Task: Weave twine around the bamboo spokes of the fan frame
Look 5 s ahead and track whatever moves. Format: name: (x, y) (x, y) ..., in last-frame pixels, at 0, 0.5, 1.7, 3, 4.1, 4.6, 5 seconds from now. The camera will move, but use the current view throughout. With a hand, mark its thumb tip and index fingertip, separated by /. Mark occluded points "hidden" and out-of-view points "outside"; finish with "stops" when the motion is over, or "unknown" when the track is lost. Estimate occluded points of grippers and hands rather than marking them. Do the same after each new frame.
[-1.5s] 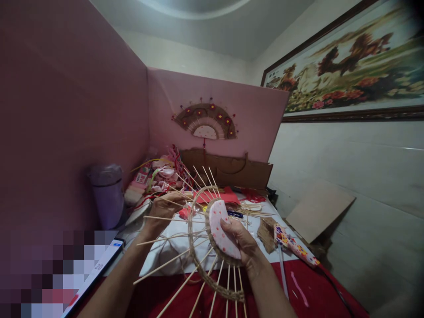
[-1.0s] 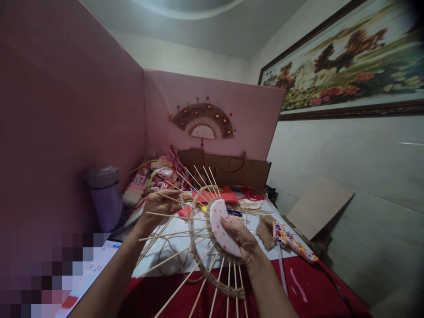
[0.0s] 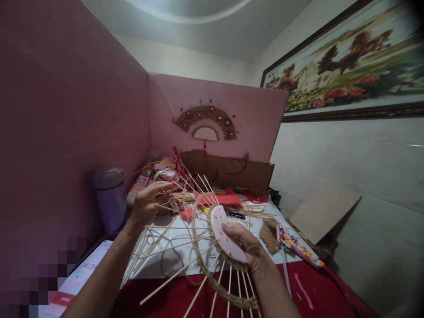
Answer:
bamboo fan frame with pink dotted centre: (215, 242) (217, 240) (207, 241) (208, 239) (209, 199) (195, 201) (193, 214)
jute twine: (171, 249) (174, 252) (173, 253) (178, 254) (191, 272) (191, 272) (218, 247)
left hand: (172, 195)/(173, 185) (191, 209)/(191, 204) (192, 213)/(192, 211) (195, 217)/(198, 214) (198, 216)/(206, 210) (193, 214)/(196, 217) (183, 216)/(186, 210)
right hand: (223, 228)/(219, 228) (225, 224)/(219, 224) (218, 225)/(214, 221) (219, 221)/(214, 218) (216, 218)/(221, 210) (200, 234)/(205, 223) (227, 227)/(230, 217)

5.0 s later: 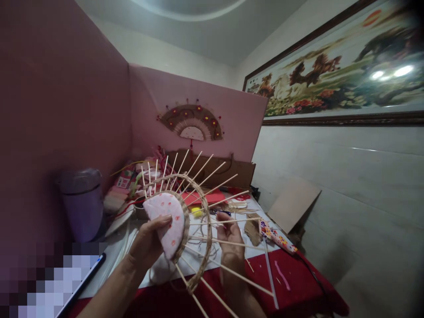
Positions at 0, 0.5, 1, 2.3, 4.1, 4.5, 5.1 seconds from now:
bamboo fan frame with pink dotted centre: (182, 216) (179, 220) (175, 216) (179, 213) hidden hidden (167, 204)
jute twine: (209, 247) (205, 255) (207, 249) (198, 272) (191, 280) (190, 281) (197, 286)
left hand: (172, 220)/(174, 213) (169, 215)/(174, 213) (165, 212)/(169, 207) (169, 213)/(172, 209) unknown
right hand: (216, 226)/(219, 216) (205, 235)/(206, 244) (217, 254)/(214, 253) (205, 289)/(195, 285) (199, 283)/(185, 282) (199, 286)/(187, 276) (213, 294)/(201, 283)

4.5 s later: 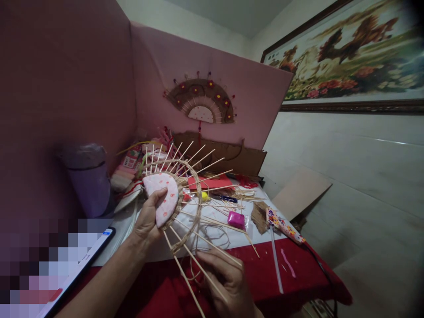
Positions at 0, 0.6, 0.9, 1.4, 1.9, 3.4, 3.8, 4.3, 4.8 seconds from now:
bamboo fan frame with pink dotted centre: hidden (174, 186) (176, 186) (173, 186) (169, 188) (183, 186) (188, 182) (189, 185) (172, 176)
jute twine: (197, 263) (204, 268) (203, 264) (200, 262) (211, 270) (231, 267) (235, 265) (236, 265) (224, 254)
right hand: (206, 268)/(195, 257) (220, 276)/(208, 265) (206, 280)/(193, 269) (204, 282)/(192, 261) (219, 282)/(214, 279) (197, 249)/(186, 255) (197, 247)/(185, 248) (192, 248)/(183, 249) (189, 255)/(178, 252)

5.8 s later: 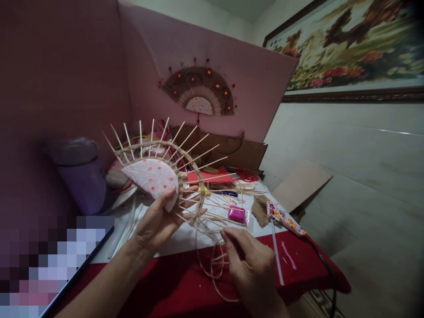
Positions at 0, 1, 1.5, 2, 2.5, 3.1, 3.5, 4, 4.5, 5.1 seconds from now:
bamboo fan frame with pink dotted centre: (169, 171) (178, 177) (178, 177) (175, 175) (177, 174) (188, 179) (186, 176) (181, 173) (179, 176) (181, 177)
left hand: (178, 191)/(186, 185) (181, 192)/(191, 194) (183, 192)/(195, 192) (185, 196)/(192, 192) (186, 197)/(196, 195) (187, 202)/(201, 201) (188, 205)/(203, 200) (191, 206)/(205, 204) (188, 209)/(202, 206) (187, 212)/(202, 206)
right hand: (226, 237)/(222, 233) (205, 214)/(202, 215) (210, 209)/(207, 213) (225, 215)/(224, 221) (253, 227)/(249, 224) (222, 208)/(220, 212) (212, 207)/(208, 209) (208, 214)/(209, 215) (218, 209)/(221, 215) (229, 207)/(229, 210)

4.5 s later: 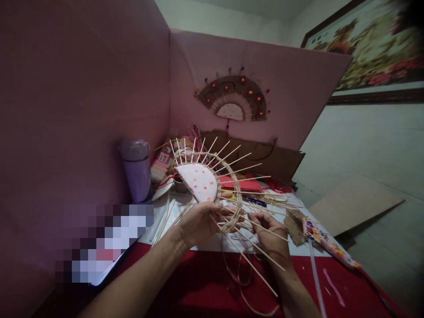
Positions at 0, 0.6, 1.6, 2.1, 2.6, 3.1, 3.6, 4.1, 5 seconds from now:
bamboo fan frame with pink dotted centre: (213, 177) (215, 178) (228, 183) (227, 182) (229, 183) (230, 185) (233, 186) (235, 190) (240, 196)
jute twine: (238, 269) (242, 266) (253, 268) (251, 266) (247, 266) (245, 262) (252, 263) (258, 265) (253, 262)
left hand: (221, 208)/(235, 208) (220, 211)/(234, 207) (219, 222)/(236, 217) (215, 217)/(233, 209) unknown
right hand: (248, 214)/(250, 221) (260, 214)/(260, 218) (269, 206)/(265, 206) (274, 211)/(271, 216) (249, 205)/(247, 208) (258, 203)/(254, 208) (297, 207)/(293, 209) (295, 204)/(293, 206) (264, 196)/(263, 203)

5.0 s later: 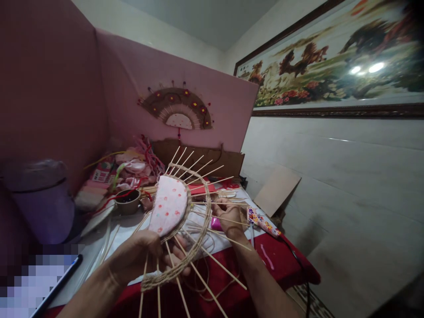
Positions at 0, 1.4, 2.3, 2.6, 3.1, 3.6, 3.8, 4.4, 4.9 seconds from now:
bamboo fan frame with pink dotted centre: (186, 208) (167, 194) (171, 198) (168, 198) (168, 197) (164, 198) (164, 197) (166, 198) (167, 198)
jute twine: (205, 269) (193, 278) (195, 284) (195, 281) stops
left hand: (158, 257)/(185, 249) (169, 223)/(182, 218) (164, 217)/(181, 214) (160, 215)/(179, 214) (158, 213)/(178, 212) (155, 213)/(178, 211) (154, 213)/(176, 208) (156, 214)/(178, 212) (157, 215)/(181, 212)
right hand: (211, 200)/(212, 207) (191, 225)/(185, 219) (192, 228)/(187, 219) (190, 233)/(184, 223) (187, 235)/(181, 228) (188, 242)/(183, 230) (190, 238)/(185, 235) (187, 240)/(183, 239) (189, 238)/(184, 239)

